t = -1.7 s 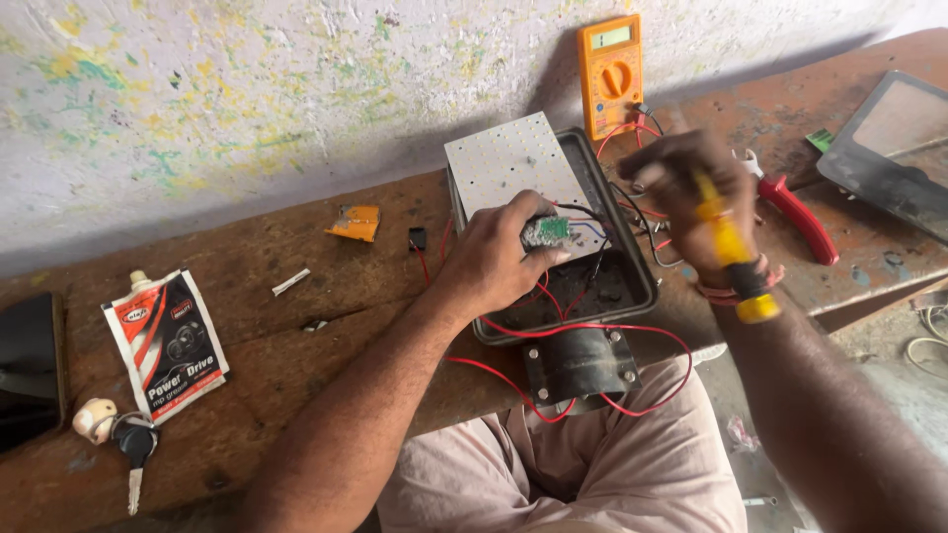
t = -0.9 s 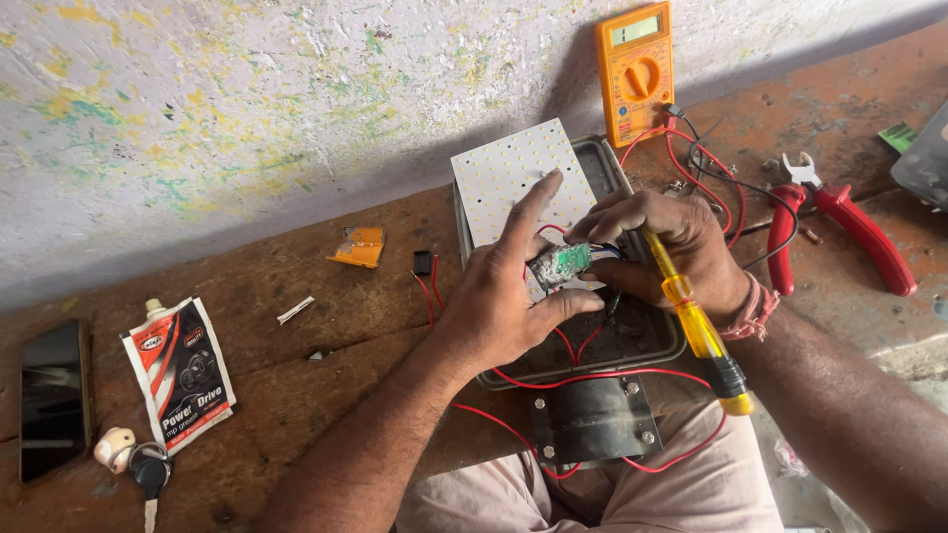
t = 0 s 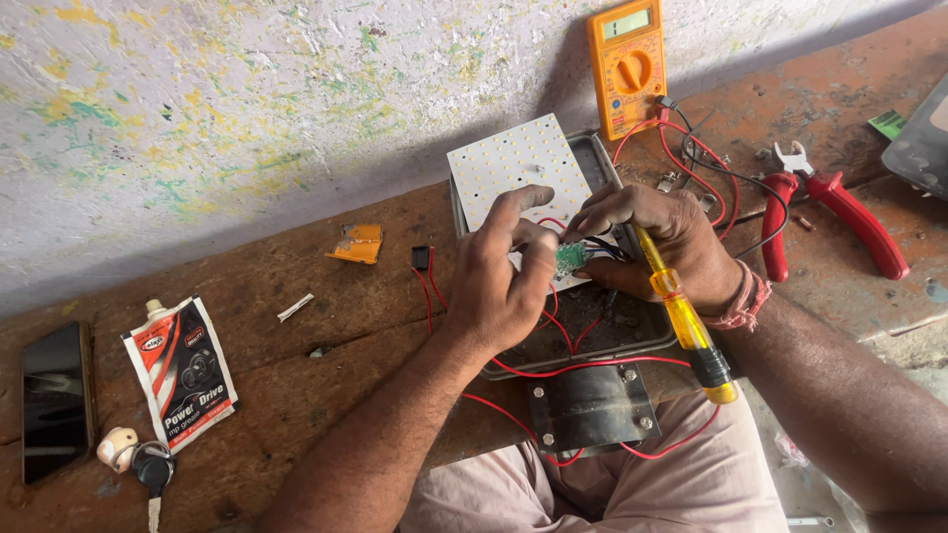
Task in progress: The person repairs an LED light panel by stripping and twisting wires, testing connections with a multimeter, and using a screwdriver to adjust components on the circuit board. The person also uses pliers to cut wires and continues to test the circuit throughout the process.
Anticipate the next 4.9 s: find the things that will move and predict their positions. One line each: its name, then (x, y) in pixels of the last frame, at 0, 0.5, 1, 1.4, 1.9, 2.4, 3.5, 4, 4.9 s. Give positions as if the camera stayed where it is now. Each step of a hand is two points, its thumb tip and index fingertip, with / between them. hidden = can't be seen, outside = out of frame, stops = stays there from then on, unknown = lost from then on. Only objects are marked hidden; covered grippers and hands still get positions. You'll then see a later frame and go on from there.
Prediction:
yellow screwdriver: (673, 301) (672, 301) (670, 302) (674, 302) (793, 236) (721, 345) (697, 362) (698, 352) (696, 352)
small green circuit board: (566, 258) (551, 260) (564, 258) (560, 261) (549, 257) stops
left hand: (546, 235)/(546, 192) (568, 251)/(550, 200) (557, 253)/(555, 204) (579, 288)/(559, 233) (557, 283)/(551, 235) (558, 287)/(556, 247) stops
right hand: (590, 272)/(588, 235) (590, 273)/(588, 236) (587, 273)/(589, 240) (591, 276)/(590, 244) (705, 193)/(654, 174) (601, 301)/(613, 294) (596, 324)/(589, 304) stops

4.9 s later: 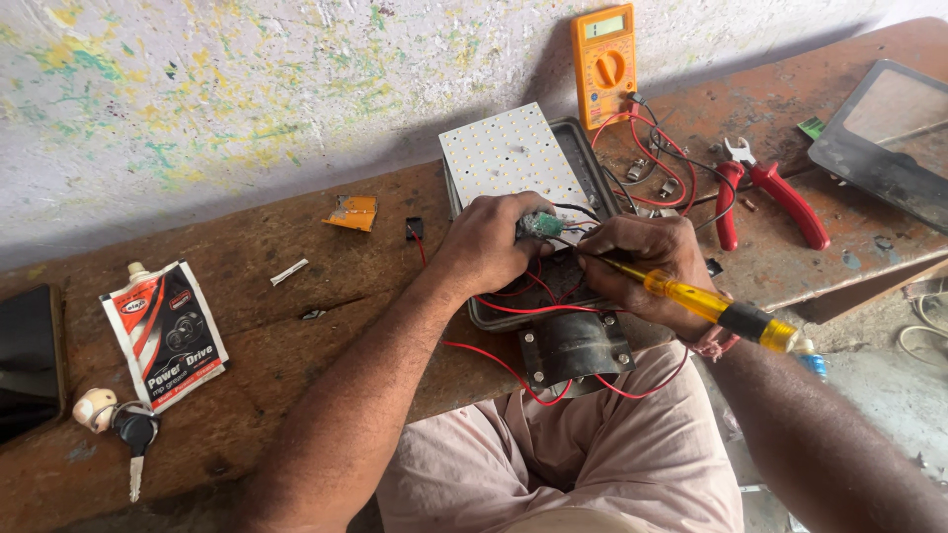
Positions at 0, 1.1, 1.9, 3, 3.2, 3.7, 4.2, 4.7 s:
yellow screwdriver: (674, 290) (682, 286) (668, 243) (692, 296) (712, 293) (734, 308) (729, 261) (715, 259)
left hand: (548, 247)/(548, 213) (549, 247)/(549, 217) (550, 250)/(550, 219) (551, 251)/(549, 217) (549, 251)/(548, 217) (547, 245)/(540, 201) (493, 170)/(491, 183) (460, 156)/(442, 109)
right hand: (587, 268)/(581, 256) (582, 263)/(582, 252) (572, 254)/(568, 245) (600, 271)/(595, 259) (606, 259)/(606, 253) (609, 270)/(613, 252) (600, 238)/(600, 227) (618, 218)/(618, 210)

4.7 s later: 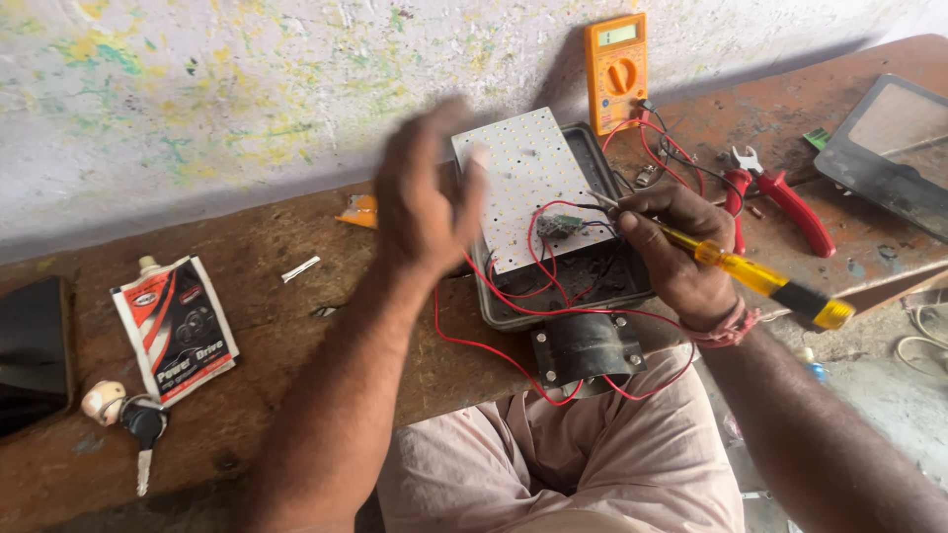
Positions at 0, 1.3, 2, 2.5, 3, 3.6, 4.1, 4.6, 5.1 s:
yellow screwdriver: (726, 262) (721, 330) (721, 323) (686, 305) (714, 308) (688, 303) (682, 292) (696, 291) (679, 291)
left hand: (476, 154)/(461, 107) (577, 241)/(567, 202) (554, 246)/(579, 205) (550, 249)/(574, 218) stops
right hand: (629, 219)/(629, 212) (635, 266)/(642, 252) (625, 275)/(629, 264) (602, 270)/(598, 252) (611, 269)/(615, 256) (600, 269)/(599, 254) (597, 266)/(599, 254) stops

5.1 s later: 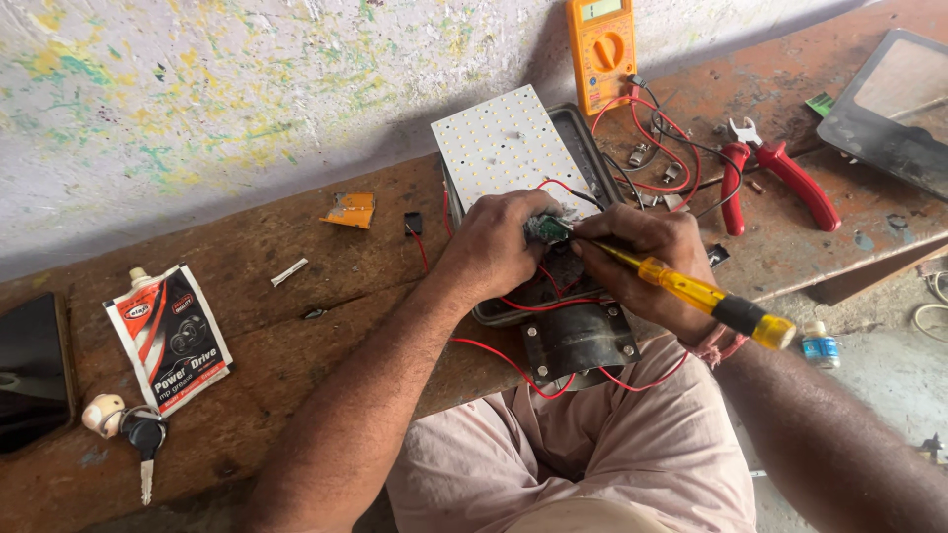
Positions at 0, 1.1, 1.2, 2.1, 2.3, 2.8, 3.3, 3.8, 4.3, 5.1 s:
yellow screwdriver: (670, 280) (689, 290) (684, 289) (681, 286) (683, 292) (684, 294) (708, 294) (696, 295) (811, 321) (715, 323)
left hand: (541, 244)/(556, 210) (540, 244)/(557, 212) (539, 244)/(556, 212) (538, 242)/(555, 215) (537, 245)/(554, 215) (539, 245)/(554, 215) (539, 247)/(554, 214) (542, 248)/(553, 216) (549, 250)/(555, 207) (536, 220)/(528, 234)
right hand: (585, 250)/(590, 239) (598, 249)/(603, 241) (594, 248)/(599, 238) (585, 264)/(586, 251) (588, 264)/(588, 250) (592, 272)/(588, 257) (596, 261)/(601, 254) (599, 264)/(602, 257) (695, 251)/(677, 243) (584, 270)/(592, 258)

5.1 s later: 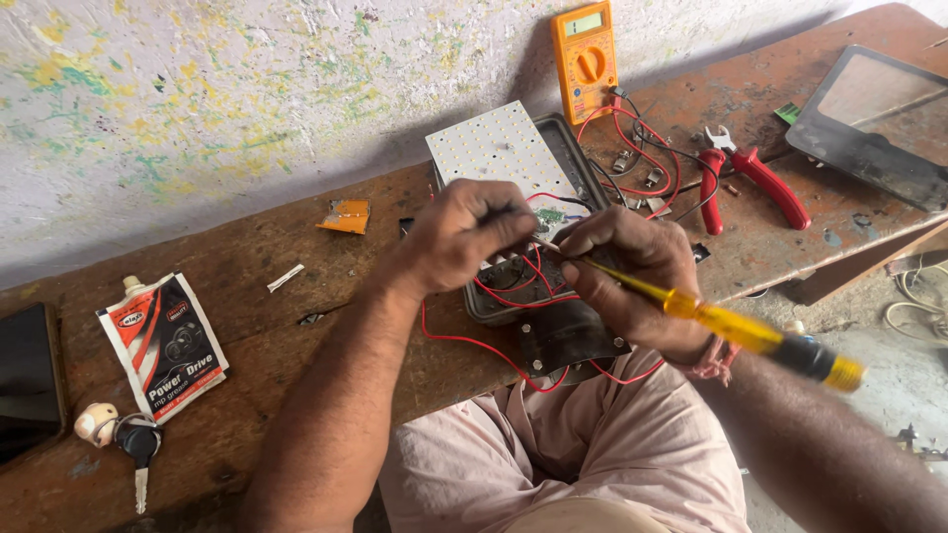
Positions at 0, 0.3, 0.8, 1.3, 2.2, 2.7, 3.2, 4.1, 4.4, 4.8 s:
yellow screwdriver: (699, 312) (756, 248) (720, 296) (680, 308) (674, 283) (670, 283) (701, 277) (779, 164) (793, 176) (793, 176)
left hand: (529, 220)/(521, 235) (336, 140)/(300, 95) (542, 229)/(553, 184) (532, 242)/(550, 199) (536, 241)/(549, 213) (539, 243)/(548, 213) (538, 240)/(546, 205) (531, 240)/(547, 194) (503, 190)/(508, 158) (539, 246)/(542, 198)
right hand: (576, 267)/(583, 255) (637, 194)/(644, 191) (619, 235)/(624, 223) (594, 253)/(597, 234) (587, 257)/(592, 245) (584, 250)/(590, 237) (604, 247)/(605, 242) (780, 196)/(805, 168) (695, 226)/(713, 205) (619, 214)/(620, 188)

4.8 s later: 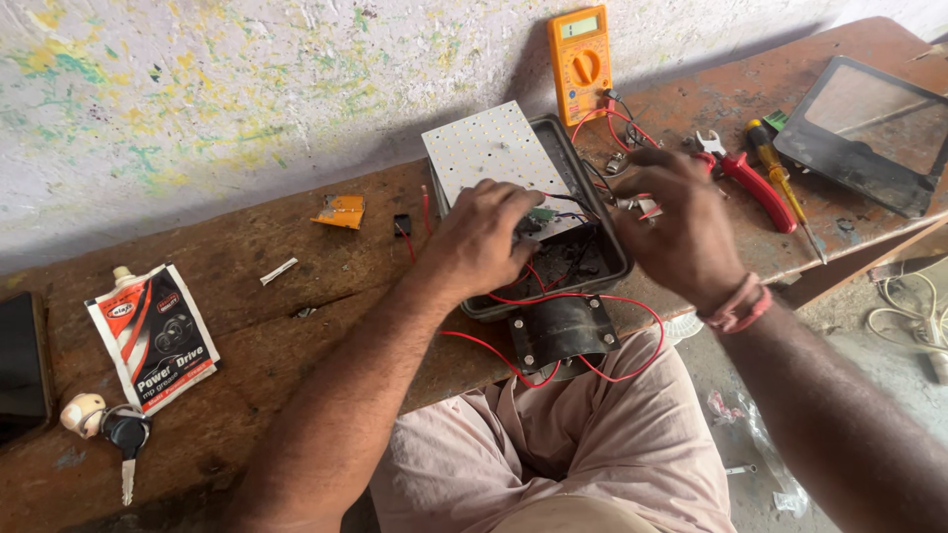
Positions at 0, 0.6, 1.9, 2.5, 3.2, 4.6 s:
red wire: (447, 333) (447, 333) (447, 333) (426, 329) (427, 337) (477, 348)
long red wire: (585, 295) (585, 295) (585, 295) (585, 295) (585, 295) (646, 372)
left hand: (537, 244)/(540, 196) (534, 206)/(536, 187) (539, 216)/(536, 184) (403, 230)/(397, 219) (399, 234)/(395, 211) (547, 224)/(545, 222)
right hand: (616, 213)/(617, 187) (609, 228)/(615, 192) (732, 322)/(717, 289) (740, 326)/(714, 309) (440, 285)/(414, 248) (539, 252)/(565, 229)

